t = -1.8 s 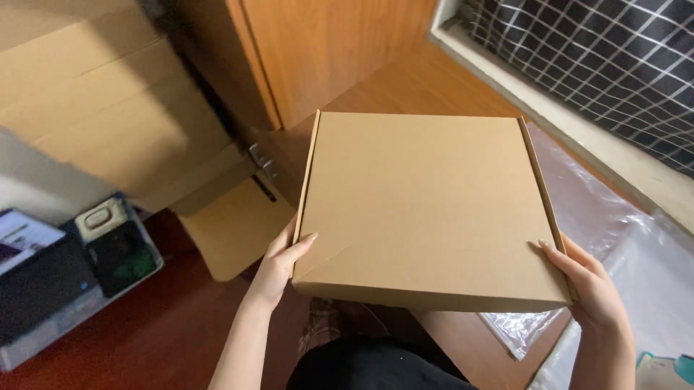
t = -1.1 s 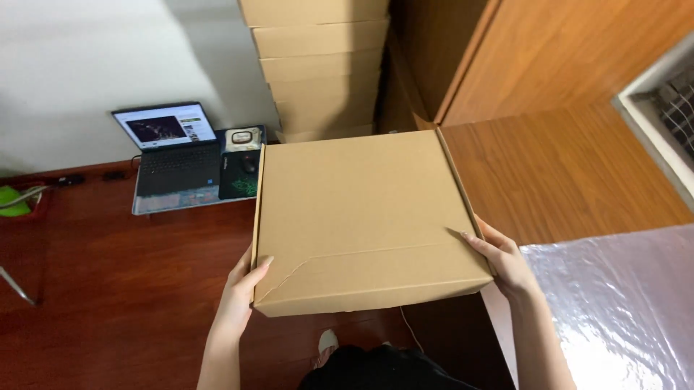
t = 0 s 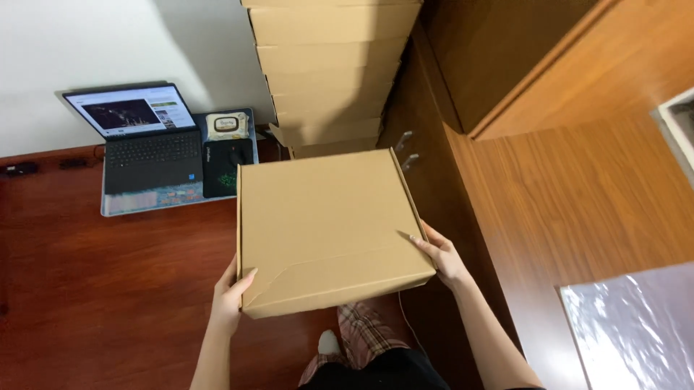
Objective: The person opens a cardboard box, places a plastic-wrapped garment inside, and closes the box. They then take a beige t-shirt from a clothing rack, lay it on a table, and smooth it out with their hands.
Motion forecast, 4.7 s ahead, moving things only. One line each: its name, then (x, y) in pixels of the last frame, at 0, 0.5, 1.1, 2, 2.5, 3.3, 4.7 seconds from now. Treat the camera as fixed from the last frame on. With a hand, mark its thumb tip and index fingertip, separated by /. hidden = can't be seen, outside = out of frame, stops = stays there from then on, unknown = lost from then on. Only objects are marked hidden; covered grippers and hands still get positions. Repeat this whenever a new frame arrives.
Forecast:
flat brown cardboard box: (327, 231) (324, 184) (334, 182) (339, 183) (335, 175) (352, 152) hidden
clear plastic bag: (638, 334) (638, 334) (638, 334) (638, 334) (638, 334) (638, 334) (681, 362)
left hand: (256, 273)/(248, 249) (275, 207)/(266, 197) (296, 198)/(287, 191) (304, 203)/(296, 210) (297, 188)/(300, 207) (346, 172)/(342, 155) (659, 290)/(640, 275)
right hand: (416, 240)/(414, 220) (382, 188)/(388, 182) (375, 190)/(382, 186) (366, 195)/(387, 202) (359, 190)/(370, 203) (374, 186)/(376, 177) outside

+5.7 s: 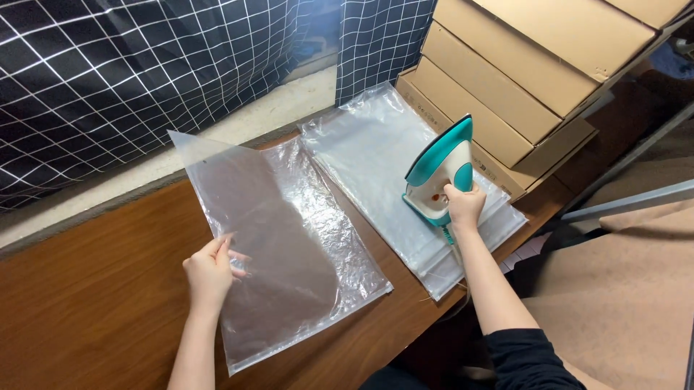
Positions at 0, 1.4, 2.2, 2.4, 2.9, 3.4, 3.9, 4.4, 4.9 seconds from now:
clear plastic bag: (282, 255) (405, 176) (397, 173) stops
teal and white iron: (439, 173) (500, 168) (468, 157) (460, 161) (463, 176) stops
beige patterned t-shirt: (618, 303) (618, 303) (618, 303) (618, 303) (618, 303) (618, 303) (618, 303) (618, 303) (627, 355)
left hand: (228, 244)/(234, 236) (363, 186)/(369, 184) (380, 193)/(352, 173) (391, 201)/(369, 176) (391, 203)/(374, 184) (388, 206)/(372, 184) (391, 204)/(372, 190) (687, 337)/(671, 326) outside/(684, 362)
right hand: (448, 192)/(450, 193) (509, 192)/(512, 189) (474, 177)/(477, 176) (469, 181)/(472, 181) (469, 191)/(472, 193) (462, 212)/(481, 202) (511, 310)/(510, 285) outside outside

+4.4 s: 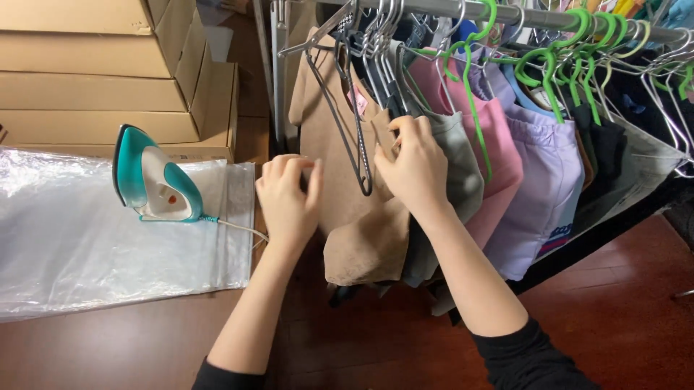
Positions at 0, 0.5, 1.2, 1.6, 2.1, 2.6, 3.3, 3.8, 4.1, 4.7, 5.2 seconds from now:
black plastic hanger: (344, 114) (337, 101) (341, 101) (348, 97) (383, 108) (527, 152) stops
beige patterned t-shirt: (352, 184) (362, 186) (361, 188) (383, 181) (439, 254) (452, 307) (426, 315) (435, 313) (435, 307) (465, 295) (452, 303)
white wire hanger: (370, 70) (360, 73) (362, 64) (396, 57) (469, 170) (469, 256) (483, 281) (509, 264) (540, 260) (534, 252) (552, 253)
left hand: (319, 168)/(311, 170) (360, 163)/(351, 174) (345, 158)/(342, 178) (346, 158)/(343, 178) (357, 165)/(344, 170) (428, 260)/(428, 236) (428, 294)/(417, 295) (401, 311)/(376, 313) (375, 305)/(354, 314) (444, 304)/(432, 296) (449, 289)/(427, 300)
right hand: (381, 150)/(394, 131) (392, 143)/(400, 142) (387, 109)/(394, 122) (434, 115)/(447, 133) (537, 236)/(552, 252) (551, 299)/(565, 307) (507, 286)/(524, 308) (539, 260)/(552, 289) (572, 250)/(580, 279) (576, 238)/(575, 259) (596, 240)/(584, 247)

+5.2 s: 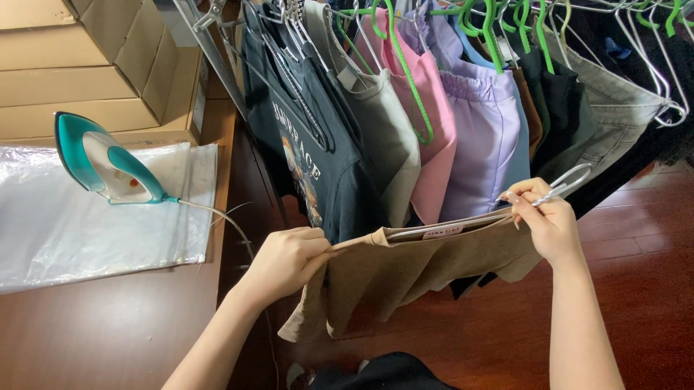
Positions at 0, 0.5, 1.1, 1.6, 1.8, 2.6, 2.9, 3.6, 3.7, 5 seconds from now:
beige patterned t-shirt: (401, 271) (402, 267) (427, 259) (426, 263) (430, 264) (426, 274) (436, 267) (428, 252) (431, 253) (302, 289)
white wire hanger: (493, 216) (477, 213) (475, 213) (490, 210) (488, 211) (484, 222) (481, 224) (453, 182) (446, 168) (294, 99)
left hand: (336, 250)/(316, 261) (331, 254)/(303, 271) (349, 261)/(328, 271) (352, 266)/(330, 277) (352, 270)/(332, 281) (362, 295)/(347, 302) (368, 300)/(349, 310) (354, 269)/(339, 280) (356, 270)/(340, 281) (298, 271)/(289, 282)
right hand: (512, 197)/(502, 205) (505, 181)/(494, 205) (508, 169)/(499, 204) (533, 161)/(522, 201) (531, 163)/(518, 200) (529, 166)/(510, 199) (528, 160)/(528, 192) (548, 87)/(529, 149) (547, 73)/(525, 135) (255, 29)/(275, 68)

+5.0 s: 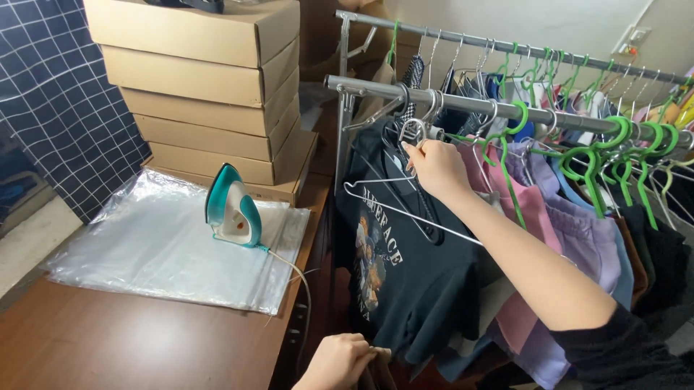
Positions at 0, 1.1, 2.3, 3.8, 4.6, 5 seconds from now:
beige patterned t-shirt: (376, 374) hidden (326, 362) outside outside outside
white wire hanger: (418, 197) (427, 152) (381, 168) (381, 168) hidden hidden
left hand: (376, 353)/(364, 362) (362, 334)/(350, 340) (337, 315)/(322, 325) outside outside outside
right hand: (407, 144)/(412, 172) (406, 84)/(423, 100) (357, 165)/(375, 156) (287, 303)/(300, 306) outside/(18, 320) outside

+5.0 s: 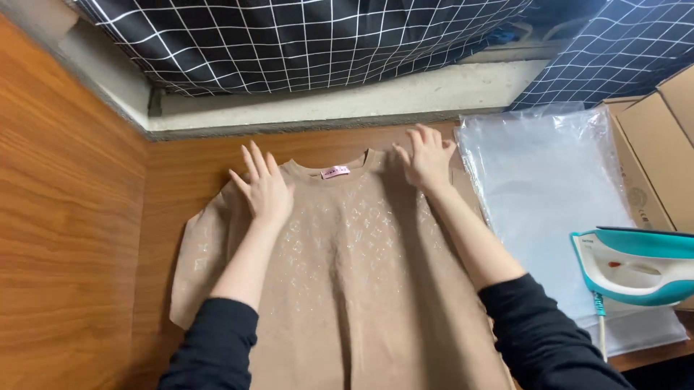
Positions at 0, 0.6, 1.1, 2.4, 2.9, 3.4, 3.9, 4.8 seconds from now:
left hand: (283, 180)/(263, 158) (294, 202)/(279, 176) (312, 197)/(291, 174) (332, 207)/(319, 183) (331, 207)/(318, 184) (330, 207)/(316, 183) (328, 209)/(315, 184) (211, 231)/(199, 227)
right hand: (397, 149)/(408, 134) (397, 193)/(409, 170) (478, 247)/(490, 207) (535, 210)/(536, 204) (423, 201)/(433, 179) (420, 191)/(437, 172) (406, 204)/(424, 182) (408, 205)/(425, 183)

